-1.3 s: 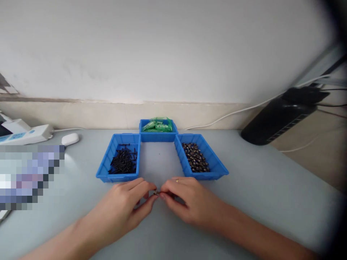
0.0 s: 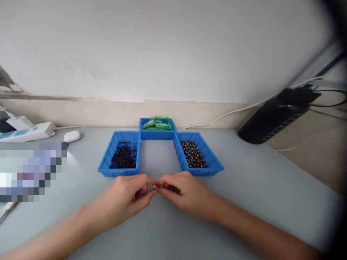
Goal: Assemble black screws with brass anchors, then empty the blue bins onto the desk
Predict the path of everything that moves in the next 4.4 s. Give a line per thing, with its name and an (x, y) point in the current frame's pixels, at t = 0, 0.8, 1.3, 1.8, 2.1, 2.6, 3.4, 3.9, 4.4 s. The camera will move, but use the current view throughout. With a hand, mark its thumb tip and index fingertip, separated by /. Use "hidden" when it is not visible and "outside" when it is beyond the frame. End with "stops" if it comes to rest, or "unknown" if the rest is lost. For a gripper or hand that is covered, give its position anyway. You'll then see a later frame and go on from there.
blue plastic bin: (196, 152) (196, 152) (196, 152) (196, 152) (196, 152) (194, 152) (192, 152) (188, 151) (191, 154)
black screw with brass anchor: (156, 188) (156, 191) (158, 188) (159, 181) (181, 150) hidden hidden hidden hidden
pile of brass anchors: (193, 155) (193, 155) (193, 155) (193, 155) (193, 155) (187, 148) (186, 147) (183, 148) (187, 156)
left hand: (151, 191)/(156, 189) (150, 193)/(146, 199) (151, 193)/(156, 190) (151, 189)/(148, 193) (145, 183)/(143, 188) (139, 169)/(138, 165) (140, 171)/(139, 167) (140, 173)/(142, 171) (115, 139)/(113, 142)
right hand: (159, 189)/(158, 194) (160, 193)/(158, 194) (162, 192)/(165, 198) (167, 182)/(165, 186) (187, 153)/(189, 160) (190, 151)/(195, 160) (180, 157)/(184, 160) (176, 157)/(179, 159) (197, 143)/(201, 138)

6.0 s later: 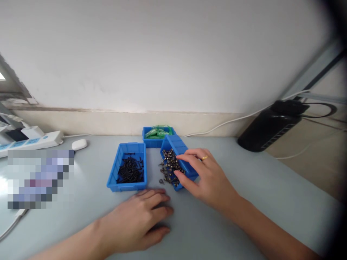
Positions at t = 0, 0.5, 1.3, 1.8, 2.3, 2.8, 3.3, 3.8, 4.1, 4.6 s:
blue plastic bin: (179, 161) (177, 160) (167, 159) (181, 141) (204, 162) (188, 168) (187, 169) (190, 169) stops
blue plastic bin: (128, 167) (128, 167) (128, 167) (128, 167) (128, 167) (134, 165) (146, 159) (159, 158) (158, 156) (122, 149)
pile of brass anchors: (171, 168) (169, 168) (157, 176) stops
pile of black screws: (131, 170) (131, 170) (131, 170) (131, 170) (131, 170) (133, 169) (149, 164) (159, 165) (165, 166) (165, 166)
left hand: (166, 233)/(174, 216) (167, 232)/(174, 216) (172, 237)/(180, 211) (175, 235)/(176, 226) (126, 156)/(118, 161) (127, 155)/(123, 163) (149, 146)/(140, 146) (174, 146)/(167, 142) (174, 143)/(166, 139) (118, 133)/(116, 135)
right hand: (179, 170)/(177, 159) (182, 173)/(178, 153) (172, 184)/(165, 167) (195, 170)/(185, 153) (225, 165)/(218, 159) (204, 170)/(200, 155) (201, 184)/(194, 183) (200, 184)/(195, 185) (201, 183)/(196, 185) (204, 182)/(201, 181)

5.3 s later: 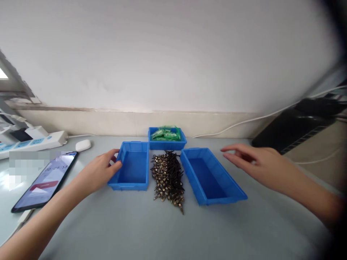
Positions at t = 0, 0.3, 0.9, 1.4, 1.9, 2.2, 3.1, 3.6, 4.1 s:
blue plastic bin: (131, 165) (129, 167) (128, 168) (124, 165) (119, 164) stops
blue plastic bin: (166, 139) (166, 139) (166, 137) (166, 135) (165, 149) (168, 146) (178, 125) (160, 130) (162, 135)
green plastic bags of parts: (166, 134) (166, 134) (166, 137) (163, 154) (161, 169) (161, 171) (162, 169) stops
left hand: (122, 160)/(122, 153) (120, 161)/(120, 154) (119, 162)/(118, 153) (116, 159)/(114, 149) (146, 185)/(151, 184) (152, 192)/(154, 188) (172, 161)/(168, 157) (172, 159)/(168, 159) (170, 161)/(167, 160)
right hand: (221, 155)/(218, 154) (181, 132)/(184, 139) (183, 137)/(188, 136) (186, 144)/(192, 144) (194, 152)/(190, 154) (199, 151)/(195, 154) (198, 139)/(205, 140) (177, 136)/(180, 135) (177, 134)/(182, 134)

